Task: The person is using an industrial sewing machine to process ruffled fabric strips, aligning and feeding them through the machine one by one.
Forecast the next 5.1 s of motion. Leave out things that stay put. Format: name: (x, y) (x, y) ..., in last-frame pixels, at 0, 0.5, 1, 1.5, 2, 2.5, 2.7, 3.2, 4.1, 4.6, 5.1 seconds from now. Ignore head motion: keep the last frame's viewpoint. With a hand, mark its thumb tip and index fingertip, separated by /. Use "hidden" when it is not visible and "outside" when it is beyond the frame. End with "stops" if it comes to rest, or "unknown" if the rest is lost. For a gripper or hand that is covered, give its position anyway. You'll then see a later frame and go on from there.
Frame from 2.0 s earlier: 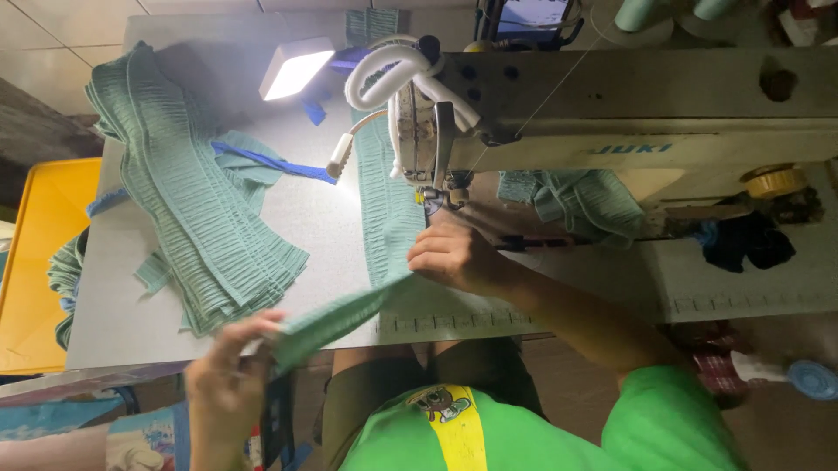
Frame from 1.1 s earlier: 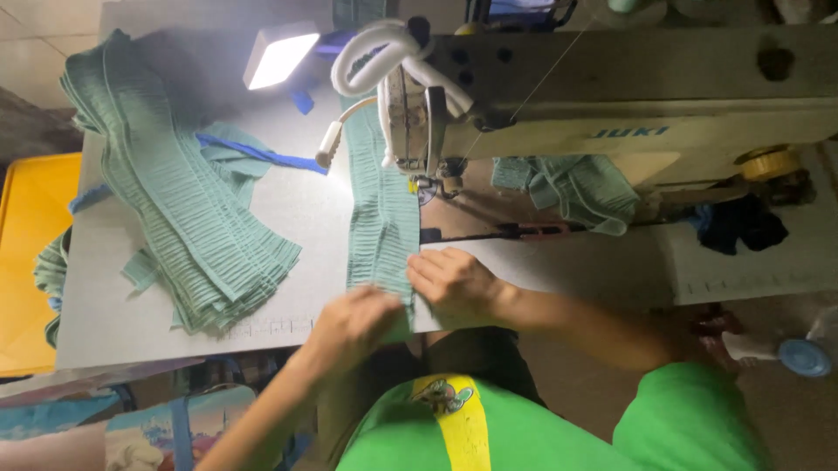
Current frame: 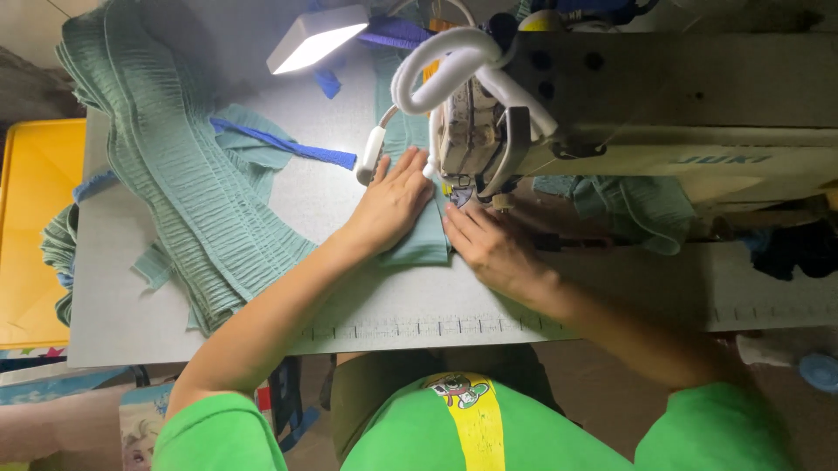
teal ruffled fabric strip: (406, 137) (414, 201) (409, 160) (409, 167) (413, 171) (409, 147) (406, 129) (401, 111) (399, 89) stops
left hand: (433, 191)/(422, 185) (449, 347)/(444, 342) (438, 265)/(430, 260) (447, 284)/(453, 281) (431, 284)/(440, 275) (437, 224)/(440, 207) (441, 231)/(444, 223) (435, 202)/(440, 187) (235, 307)/(244, 292) (205, 284)/(209, 279) (228, 312)/(233, 296)
right hand: (459, 232)/(443, 219) (443, 295)/(454, 257) (446, 282)/(444, 242) (455, 290)/(443, 270) (450, 298)/(446, 295) (449, 266)/(444, 260) (459, 248)/(445, 236) (460, 217)/(451, 202) (434, 260)/(419, 255) (434, 262)/(417, 257) (434, 262)/(423, 253)

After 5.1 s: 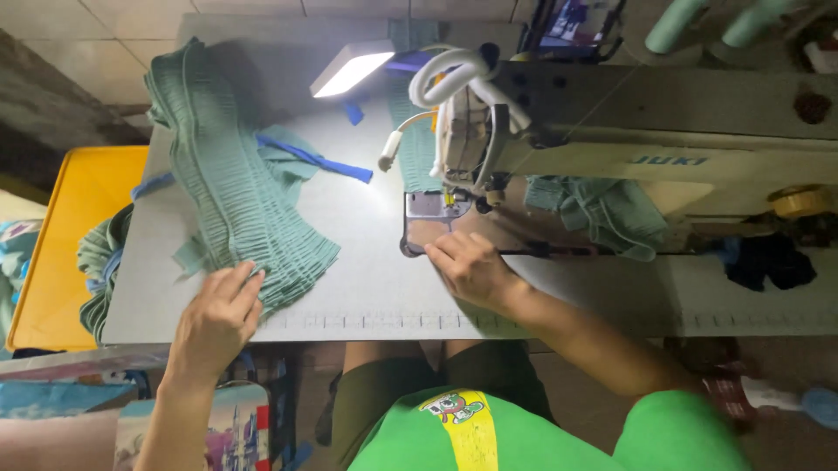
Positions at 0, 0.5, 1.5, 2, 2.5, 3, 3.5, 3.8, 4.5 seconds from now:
teal ruffled fabric strip: (228, 177) (225, 173) (228, 188) (266, 198) (364, 300) (414, 301) (413, 314) stops
left hand: (253, 296)/(259, 281) (267, 293)/(259, 282) (238, 276)/(248, 266) (313, 348)/(303, 346) (336, 241)/(361, 244) (415, 217)/(414, 212) (413, 248)/(427, 230) (396, 223)/(426, 203) (431, 236)/(426, 213)
right hand: (437, 258)/(428, 250) (432, 257)/(427, 249) (367, 312)/(357, 310) (283, 273)/(276, 273) (433, 402)/(415, 399) (437, 385)/(463, 388) (423, 376)/(417, 361) (427, 380)/(416, 371) (433, 381)/(425, 393)

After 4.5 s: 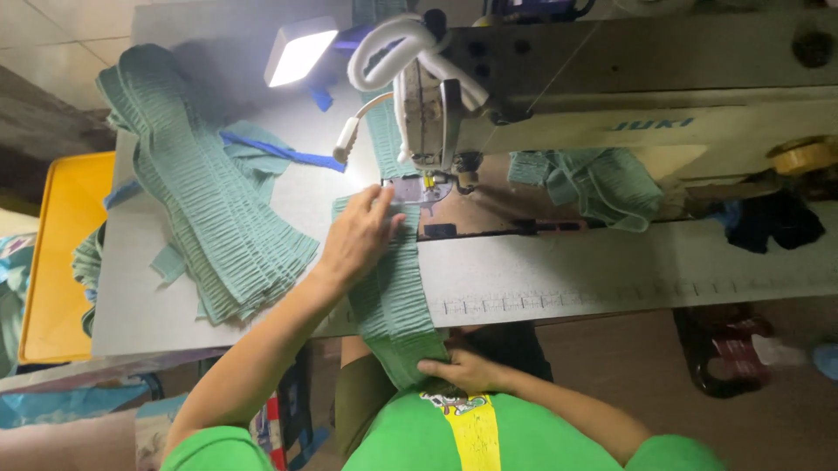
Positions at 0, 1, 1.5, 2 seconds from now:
teal ruffled fabric strip: (397, 307) (391, 301) (398, 304) (413, 290)
left hand: (405, 223)/(398, 198) (361, 249)/(370, 230) (387, 241)/(386, 235) (411, 214)/(409, 214)
right hand: (421, 368)/(415, 380) (417, 370)/(414, 380) (422, 372)/(426, 383) (436, 356)/(444, 353)

